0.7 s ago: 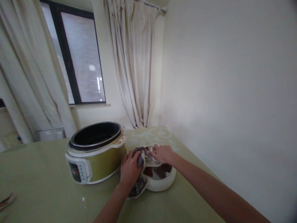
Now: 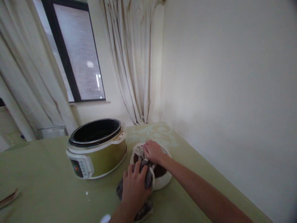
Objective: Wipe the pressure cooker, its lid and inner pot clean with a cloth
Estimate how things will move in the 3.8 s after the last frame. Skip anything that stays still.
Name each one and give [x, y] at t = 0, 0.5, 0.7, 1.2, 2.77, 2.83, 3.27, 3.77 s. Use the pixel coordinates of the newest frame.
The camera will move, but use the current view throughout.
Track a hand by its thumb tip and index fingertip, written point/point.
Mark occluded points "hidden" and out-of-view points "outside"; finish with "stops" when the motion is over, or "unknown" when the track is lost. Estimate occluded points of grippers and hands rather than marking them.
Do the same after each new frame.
grey-purple patterned cloth: [146, 181] [140, 155] [144, 172] [150, 182] hidden [155, 174] [143, 182] [138, 172]
left hand: [146, 181]/[146, 166] [143, 154]/[143, 148] [146, 169]/[146, 157] [176, 197]/[179, 183] unknown
right hand: [143, 147]/[146, 149] [147, 150]/[150, 148] [147, 147]/[151, 147] [145, 147]/[150, 147] [143, 151]/[148, 151] [143, 154]/[148, 152] [140, 147]/[146, 151] [146, 141]/[149, 148]

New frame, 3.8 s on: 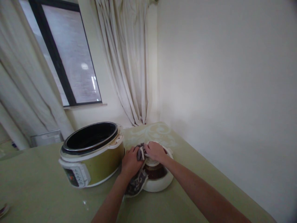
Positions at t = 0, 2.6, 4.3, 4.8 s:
grey-purple patterned cloth: [138, 176] [146, 185] [143, 167] hidden
white and brown cooker lid: [155, 168] [162, 153] [173, 164] [173, 164]
golden inner pot: [90, 137] [90, 137] [91, 122] [124, 178]
left hand: [141, 157]/[141, 151] [145, 183]/[147, 171] [93, 113]/[87, 123] [88, 176]/[87, 202]
right hand: [144, 143]/[148, 149] [157, 135]/[161, 137] [140, 171]/[135, 169] unknown

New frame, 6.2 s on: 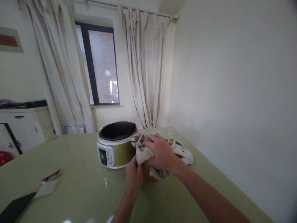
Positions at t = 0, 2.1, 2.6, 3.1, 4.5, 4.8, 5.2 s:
grey-purple patterned cloth: [147, 154] [156, 137] [150, 147] [159, 138] [155, 135] [155, 137] [148, 152]
golden inner pot: [148, 166] [153, 166] [154, 169] [151, 167] [151, 161] [151, 160] [151, 166]
left hand: [143, 157]/[144, 161] [149, 149]/[150, 153] [149, 161]/[149, 160] [144, 178]/[143, 176] [143, 172]/[141, 179] [143, 172]/[141, 177] [146, 168]/[144, 178]
right hand: [146, 155]/[141, 145] [151, 137]/[152, 133] [148, 149]/[146, 142] [151, 135]/[152, 134] [148, 130]/[148, 131] [147, 133]/[148, 132] [145, 154]/[143, 145]

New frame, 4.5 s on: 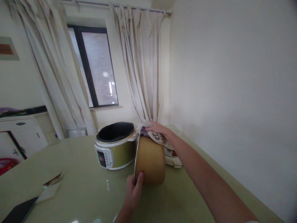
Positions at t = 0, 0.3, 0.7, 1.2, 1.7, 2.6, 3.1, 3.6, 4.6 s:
grey-purple patterned cloth: [153, 134] [152, 136] [145, 152] [150, 139] [144, 152] [146, 142] [143, 143] [145, 142] [148, 141]
golden inner pot: [150, 160] [150, 159] [150, 166] [150, 159] [150, 167] [151, 166] [150, 166] [151, 161] [152, 165]
left hand: [141, 172]/[140, 179] [141, 172]/[141, 177] [144, 168]/[143, 177] [144, 154]/[146, 152] [141, 159]/[144, 165] [144, 151]/[146, 153] [144, 166]/[143, 177] [142, 171]/[144, 178] [145, 185]/[142, 178]
right hand: [146, 130]/[146, 130] [145, 132]/[146, 132] [142, 153]/[140, 145] [141, 132]/[145, 129] [142, 154]/[142, 147] [143, 140]/[144, 134] [141, 145]/[141, 139] unknown

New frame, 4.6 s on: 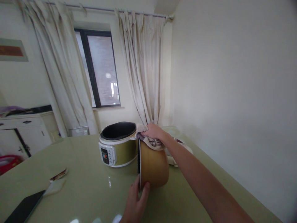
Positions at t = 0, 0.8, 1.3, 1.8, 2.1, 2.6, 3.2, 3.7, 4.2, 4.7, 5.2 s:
grey-purple patterned cloth: [149, 140] [147, 153] [146, 149] [153, 136] [152, 138] [149, 140] [151, 139] [150, 139] [144, 152] [152, 138] [148, 140]
golden inner pot: [153, 163] [153, 166] [152, 167] [154, 163] [153, 160] [155, 161] [155, 156] [156, 155] [151, 162] [154, 154] [155, 155]
left hand: [146, 182]/[143, 176] [154, 167]/[152, 165] [155, 176]/[154, 178] [152, 188]/[149, 180] [152, 182]/[150, 172] [151, 151]/[152, 151] [153, 169]/[152, 170] [155, 158]/[154, 152] [153, 161]/[151, 151] [154, 170]/[155, 168] [153, 148]/[153, 151]
right hand: [141, 134]/[145, 131] [146, 156]/[146, 146] [145, 151]/[146, 144] [144, 133]/[147, 131] [144, 132]/[149, 129] [146, 140]/[148, 135] [143, 133]/[147, 129] [144, 132]/[148, 129] [147, 161]/[142, 142] [149, 133]/[147, 130] [147, 134]/[148, 131]

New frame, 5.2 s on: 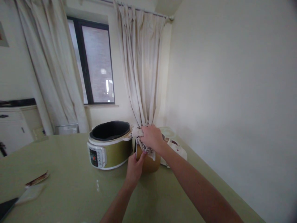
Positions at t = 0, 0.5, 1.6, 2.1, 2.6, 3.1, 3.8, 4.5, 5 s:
grey-purple patterned cloth: [142, 141] [146, 141] [146, 138] [145, 141] [155, 137] [168, 141] [144, 147] [136, 144] [142, 154]
golden inner pot: [148, 158] [147, 163] [147, 156] [148, 158] [149, 163] [146, 166] [144, 175] stops
left hand: [147, 151]/[147, 153] [143, 181]/[142, 181] [142, 175]/[143, 173] [145, 152]/[148, 153] [153, 180]/[155, 172] [146, 190]/[148, 183] [140, 142]/[136, 136] [123, 131]/[119, 126] [140, 138]/[141, 135]
right hand: [141, 135]/[143, 132] [141, 133]/[142, 129] [143, 132]/[145, 127] [143, 132]/[144, 129] [152, 128]/[154, 127] [166, 127]/[165, 129] [153, 133]/[148, 133] [157, 137]/[158, 131] [149, 134]/[146, 136]

